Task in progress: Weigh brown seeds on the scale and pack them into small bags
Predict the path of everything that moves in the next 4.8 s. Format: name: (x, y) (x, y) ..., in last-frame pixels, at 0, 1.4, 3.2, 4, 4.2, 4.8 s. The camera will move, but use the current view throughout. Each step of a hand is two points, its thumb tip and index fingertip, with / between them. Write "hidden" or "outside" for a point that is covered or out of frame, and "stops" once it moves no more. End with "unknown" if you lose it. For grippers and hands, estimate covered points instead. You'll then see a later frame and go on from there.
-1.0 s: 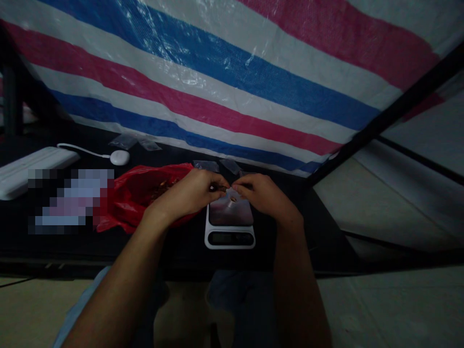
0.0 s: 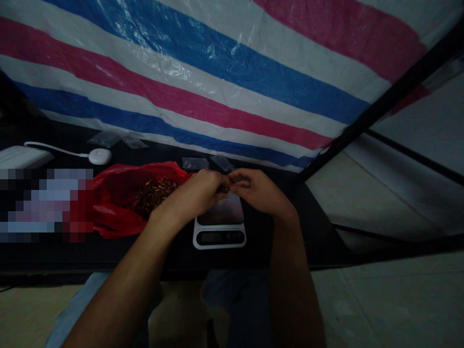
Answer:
left hand: (224, 193)/(232, 192) (227, 191)/(240, 178) (154, 202)/(165, 201) (166, 201)/(177, 202) (169, 201)/(179, 204) (176, 200)/(185, 204)
right hand: (232, 190)/(223, 184) (238, 180)/(231, 178) (172, 202)/(168, 207) (223, 186)/(217, 185) (223, 190)/(217, 189) (221, 193)/(214, 189)

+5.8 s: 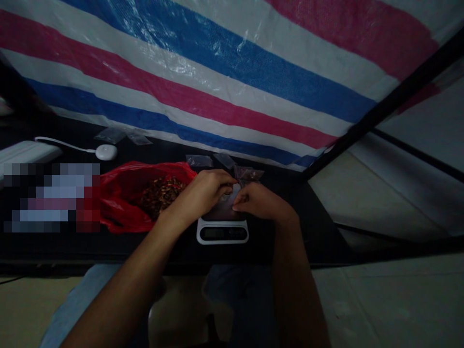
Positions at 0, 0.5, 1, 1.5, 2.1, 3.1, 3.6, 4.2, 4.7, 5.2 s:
left hand: (231, 187)/(239, 188) (229, 188)/(238, 178) (225, 185)/(234, 180) (228, 187)/(239, 179) (227, 186)/(239, 178) (206, 200)/(208, 204) (220, 185)/(229, 178) (219, 186)/(229, 172) (219, 184)/(228, 171) (214, 182)/(224, 171)
right hand: (237, 207)/(235, 212) (232, 187)/(228, 190) (287, 200)/(283, 188) (259, 203)/(255, 198) (237, 191)/(233, 189) (239, 185)/(234, 185) (240, 189)/(234, 188) (232, 192)/(228, 192) (226, 212)/(222, 212) (230, 192)/(225, 190)

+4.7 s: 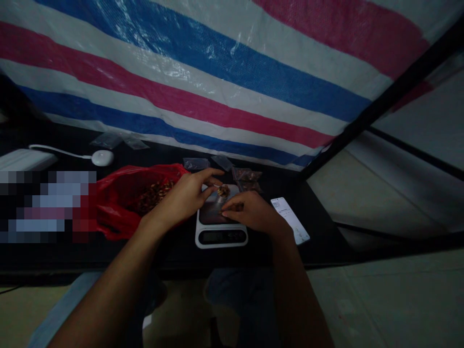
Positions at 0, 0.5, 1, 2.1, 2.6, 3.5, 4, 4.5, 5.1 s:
small clear zip bag: (222, 162) (222, 162) (222, 162) (222, 153) (210, 184) (212, 193) (212, 193) (213, 185) (210, 182)
left hand: (217, 187)/(225, 174) (212, 186)/(221, 174) (210, 186)/(219, 177) (210, 174)/(210, 156) (217, 193)/(218, 175) (217, 200)/(217, 187) (220, 200)/(219, 187) (224, 195)/(224, 185) (221, 189)/(222, 169)
right hand: (224, 214)/(220, 215) (227, 194)/(223, 193) (235, 185)/(232, 186) (231, 161)/(232, 151) (222, 193)/(214, 171) (226, 199)/(221, 189) (226, 197)/(215, 187) (213, 176)/(213, 179) (232, 192)/(223, 174)

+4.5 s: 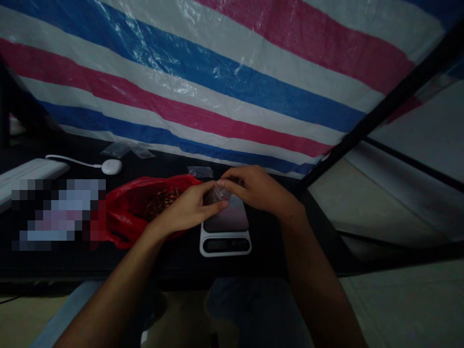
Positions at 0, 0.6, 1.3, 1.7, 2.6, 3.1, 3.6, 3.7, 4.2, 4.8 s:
small clear zip bag: (218, 193) (215, 190) (213, 195) (230, 168) (228, 181) stops
small portion of brown seeds: hidden hidden hidden hidden hidden hidden (201, 194) (210, 189) (225, 200) (226, 204)
left hand: (228, 203)/(228, 194) (225, 197)/(226, 178) (221, 203)/(223, 174) (192, 194)/(191, 194) (171, 216)/(177, 212) (169, 206)/(177, 210) (174, 206)/(183, 207) (173, 207)/(182, 207) (181, 207)/(191, 207) (224, 199)/(231, 197)
right hand: (219, 185)/(218, 188) (236, 201)/(227, 183) (218, 204)/(213, 201) (238, 164)/(236, 164) (177, 218)/(175, 212) (181, 210)/(177, 211) (201, 198)/(199, 202) (212, 194)/(208, 197) (233, 201)/(227, 205) (232, 197)/(228, 201)

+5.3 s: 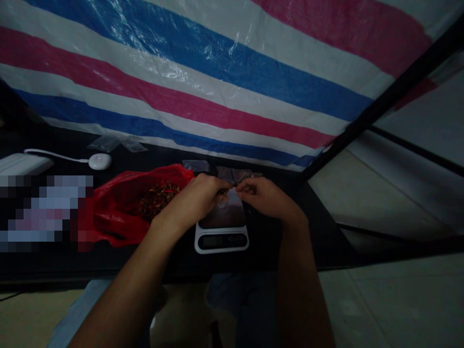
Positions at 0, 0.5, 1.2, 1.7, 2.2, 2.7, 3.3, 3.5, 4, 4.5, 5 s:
left hand: (225, 196)/(236, 190) (231, 193)/(240, 187) (182, 200)/(190, 201) (159, 212)/(168, 209) (161, 206)/(169, 209) (177, 203)/(184, 206) (184, 200)/(192, 202) (189, 200)/(195, 202) (207, 195)/(213, 196) (212, 194)/(219, 194) (194, 195)/(201, 196)
right hand: (240, 194)/(236, 195) (255, 213)/(252, 214) (225, 186)/(219, 190) (170, 210)/(170, 208) (188, 199)/(183, 205) (224, 195)/(219, 199) (219, 199)/(212, 197) (220, 200)/(212, 196) (216, 197)/(211, 194) (226, 199)/(218, 200) (226, 195)/(219, 197)

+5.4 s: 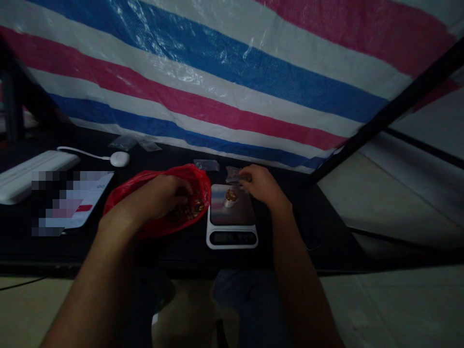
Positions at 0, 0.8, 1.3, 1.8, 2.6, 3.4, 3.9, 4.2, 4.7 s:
small clear zip bag: (233, 175) (216, 173) (214, 197) (212, 194) (207, 190) (217, 187) stops
small portion of brown seeds: (231, 195) (231, 195) (231, 194) (223, 191) hidden hidden (215, 191) stops
left hand: (185, 198)/(194, 200) (229, 180)/(224, 153) (214, 204)/(216, 176) (217, 206)/(218, 170) (212, 204)/(214, 174) (226, 192)/(219, 158) (215, 174)/(216, 178) (215, 170)/(211, 174) (222, 175)/(217, 179)
right hand: (241, 181)/(236, 176) (224, 162)/(223, 168) (232, 206)/(230, 193) (227, 200)/(223, 191) (213, 193)/(208, 183) (225, 192)/(221, 184) (229, 178)/(231, 171) (229, 178)/(234, 168) (223, 181)/(228, 174)

